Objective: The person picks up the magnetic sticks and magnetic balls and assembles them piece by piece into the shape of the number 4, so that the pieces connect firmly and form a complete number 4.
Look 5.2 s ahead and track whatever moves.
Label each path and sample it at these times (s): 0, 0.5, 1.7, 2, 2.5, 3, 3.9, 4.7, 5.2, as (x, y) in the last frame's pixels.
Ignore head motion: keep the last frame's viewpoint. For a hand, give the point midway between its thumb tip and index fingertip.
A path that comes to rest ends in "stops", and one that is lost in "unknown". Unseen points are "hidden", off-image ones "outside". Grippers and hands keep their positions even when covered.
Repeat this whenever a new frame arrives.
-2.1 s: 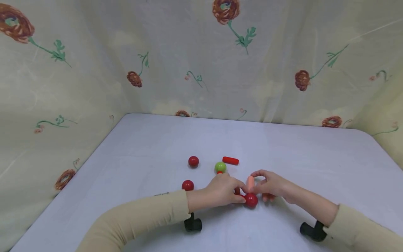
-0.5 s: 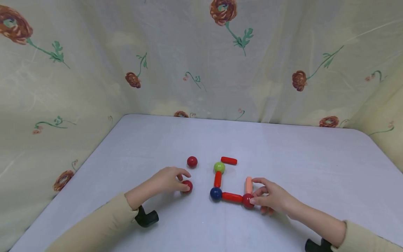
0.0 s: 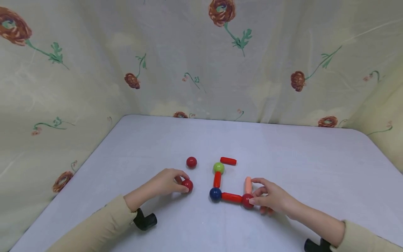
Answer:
red magnetic ball: (187, 186) (208, 169) (244, 170) (244, 170) (251, 166) (249, 170) stops
left hand: (194, 182) (213, 166) (247, 167) (247, 167) (253, 164) (251, 168) (253, 170) (250, 164) (231, 167)

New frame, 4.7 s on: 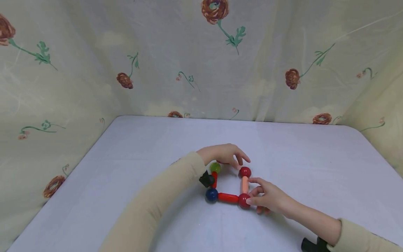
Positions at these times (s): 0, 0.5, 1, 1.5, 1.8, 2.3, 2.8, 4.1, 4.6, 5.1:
red magnetic stick: (224, 161) (224, 161) (224, 161) (224, 161) (224, 161) (224, 161) (224, 160) (224, 161) (227, 156) (236, 163)
left hand: (246, 163) (227, 167) (218, 184) (218, 189) stops
right hand: (247, 187) (248, 187) (247, 187) (248, 187) (249, 179) (241, 151) (229, 155) (224, 159) (228, 153) (238, 159)

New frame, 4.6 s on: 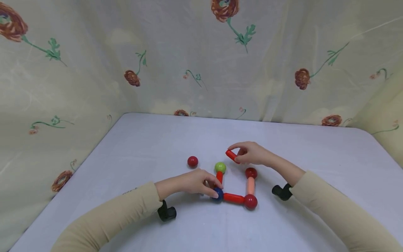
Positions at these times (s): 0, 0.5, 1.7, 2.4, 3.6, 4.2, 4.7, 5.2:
red magnetic stick: (233, 156) (243, 164) (258, 210) (254, 210) stops
magnetic stick and ball assembly: (234, 199) (234, 199) (236, 191) stops
left hand: (223, 189) (223, 190) (226, 183) (226, 183) (226, 183) (225, 183) (212, 162) (201, 159)
right hand: (234, 153) (245, 159) (257, 204) (254, 205) (257, 185) (251, 185) stops

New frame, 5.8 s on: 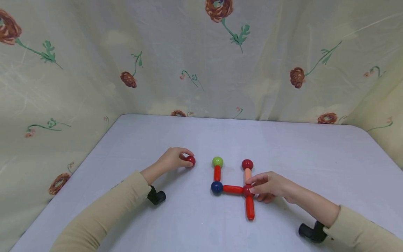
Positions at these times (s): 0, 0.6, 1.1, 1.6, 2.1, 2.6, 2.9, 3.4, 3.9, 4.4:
red magnetic ball: (190, 161) (195, 163) (222, 192) (239, 220) (243, 225) (249, 226) (253, 226) stops
left hand: (198, 159) (202, 161) (227, 189) (243, 214) (247, 219) (250, 219) (251, 219) (252, 218) (252, 218) (250, 214)

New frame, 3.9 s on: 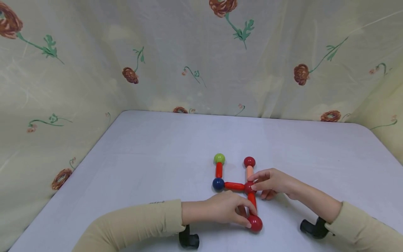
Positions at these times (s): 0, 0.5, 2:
left hand: (254, 215) (252, 211) (209, 157)
right hand: (250, 181) (249, 180) (265, 166)

